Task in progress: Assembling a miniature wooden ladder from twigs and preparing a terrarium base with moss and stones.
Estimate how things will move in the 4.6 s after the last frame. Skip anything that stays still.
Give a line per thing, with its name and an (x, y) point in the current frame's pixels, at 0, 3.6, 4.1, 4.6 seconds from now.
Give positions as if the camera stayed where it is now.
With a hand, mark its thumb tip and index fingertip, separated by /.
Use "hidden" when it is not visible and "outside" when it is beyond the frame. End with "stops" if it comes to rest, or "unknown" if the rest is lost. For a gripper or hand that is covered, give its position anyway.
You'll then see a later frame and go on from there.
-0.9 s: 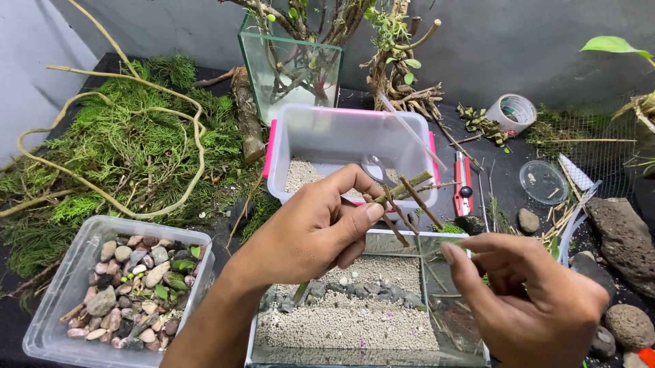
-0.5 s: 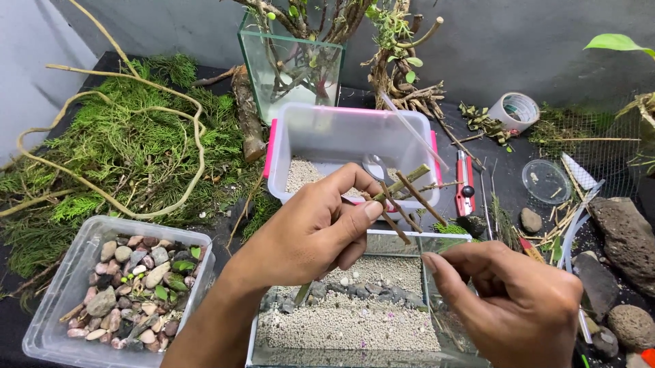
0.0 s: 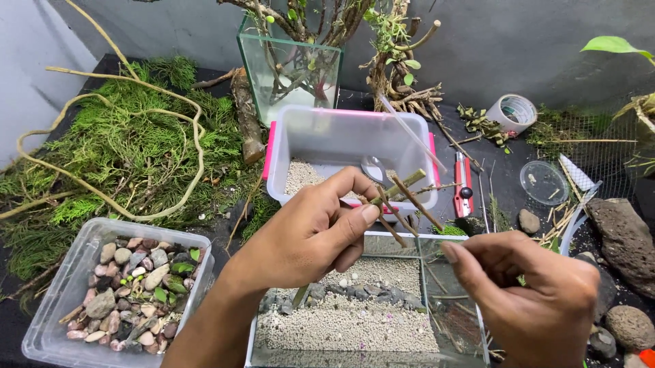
curved twig ladder with short rungs: (385, 196) (396, 214) (399, 214) (396, 203)
right hand: (444, 245)/(455, 249) (484, 219)/(475, 243) (491, 226)/(478, 246) (479, 221)/(465, 241)

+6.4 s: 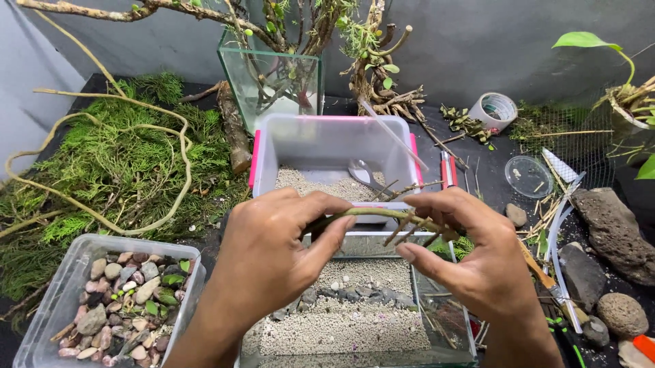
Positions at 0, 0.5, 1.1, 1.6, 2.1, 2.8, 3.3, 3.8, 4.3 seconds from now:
curved twig ladder with short rungs: (377, 211) (380, 206) (378, 201) (377, 199) (377, 207) (378, 214) (373, 192) stops
left hand: (349, 223)/(349, 212) (353, 217)/(351, 209) (348, 210)/(346, 204) (349, 210)/(345, 204) (353, 217)/(352, 211) (358, 224)/(355, 219) (342, 204)/(341, 201) (345, 205)/(345, 202) (343, 202)/(345, 192)
right hand: (399, 249)/(404, 203) (417, 227)/(416, 213) (417, 233)/(416, 202) (430, 220)/(424, 206) (417, 224)/(414, 213) (405, 228)/(404, 217) (451, 213)/(440, 207) (453, 206)/(440, 222) (445, 212)/(442, 214)

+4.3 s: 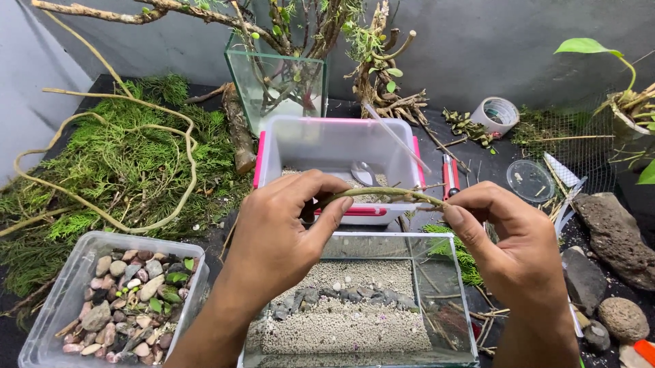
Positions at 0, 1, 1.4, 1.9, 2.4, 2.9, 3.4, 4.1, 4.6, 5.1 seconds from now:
curved twig ladder with short rungs: (377, 190) (381, 205) (372, 194) (369, 191) (362, 186) (365, 183) (363, 184) (362, 185) (361, 182) (361, 178)
red lighter with metal top: (475, 330) (475, 330) (475, 330) (475, 330) (481, 299) (485, 279) (504, 278) (546, 277) hidden (392, 264)
short thin dark twig: hidden hidden hidden hidden hidden hidden hidden (539, 243) (415, 220) (389, 235)
left hand: (349, 200)/(351, 191) (363, 218)/(368, 205) (351, 209)/(357, 195) (350, 207)/(352, 200) (347, 204)/(348, 198) (348, 205)/(349, 199) (349, 204)/(349, 199) (352, 203)/(350, 203) (353, 202)/(352, 198) (344, 196)/(342, 199)
right hand: (448, 213)/(446, 214) (437, 218)/(436, 222) (477, 213)/(465, 206) (472, 274)/(472, 265) (448, 330)/(461, 313) (482, 294)/(489, 283) (456, 308)/(460, 288) (534, 265)/(541, 263) (421, 246)/(430, 232) (401, 256)/(404, 247)

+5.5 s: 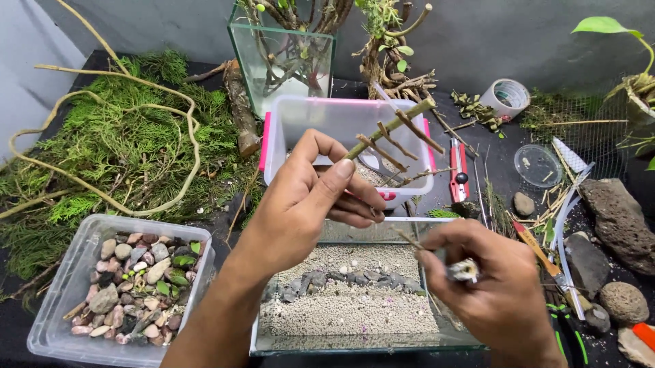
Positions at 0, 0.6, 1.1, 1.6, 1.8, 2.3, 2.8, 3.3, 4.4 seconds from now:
curved twig ladder with short rungs: (364, 145) (369, 150) (377, 160) (383, 168) (376, 157) (375, 147) (381, 158) (388, 174) (380, 151)
red lighter with metal top: (463, 272) (510, 281) (448, 267) (417, 258) (430, 259) (448, 250) (438, 253) (468, 261) (438, 227)
short thin dark twig: (379, 215) hidden hidden hidden (390, 240) (410, 223) (398, 229) (401, 227) (413, 213)
left hand: (349, 166)/(347, 173) (356, 170)/(353, 174) (362, 183)/(361, 184) (368, 189)/(367, 188) (361, 177)/(358, 178) (354, 176)/(361, 155) (395, 229)/(403, 212) (396, 239)/(394, 229) (389, 217)/(384, 213)
right hand: (420, 257)/(421, 251) (484, 285)/(483, 275) (406, 265)/(401, 225) (385, 262)/(381, 247) (387, 259)/(395, 262) (400, 246)/(404, 249) (391, 254)/(395, 255) (415, 242)/(417, 217) (421, 236)/(400, 238)

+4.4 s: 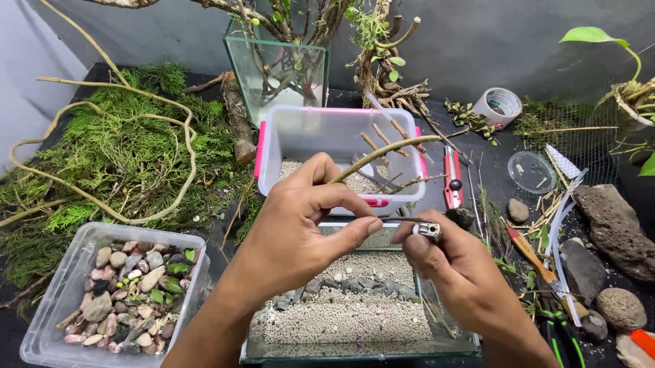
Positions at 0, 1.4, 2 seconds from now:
curved twig ladder with short rungs: (368, 158) (371, 176) (366, 172)
red lighter with metal top: (427, 232) (419, 238) (464, 234)
right hand: (411, 241)/(392, 244) (393, 241)/(397, 248) (427, 253)/(428, 242)

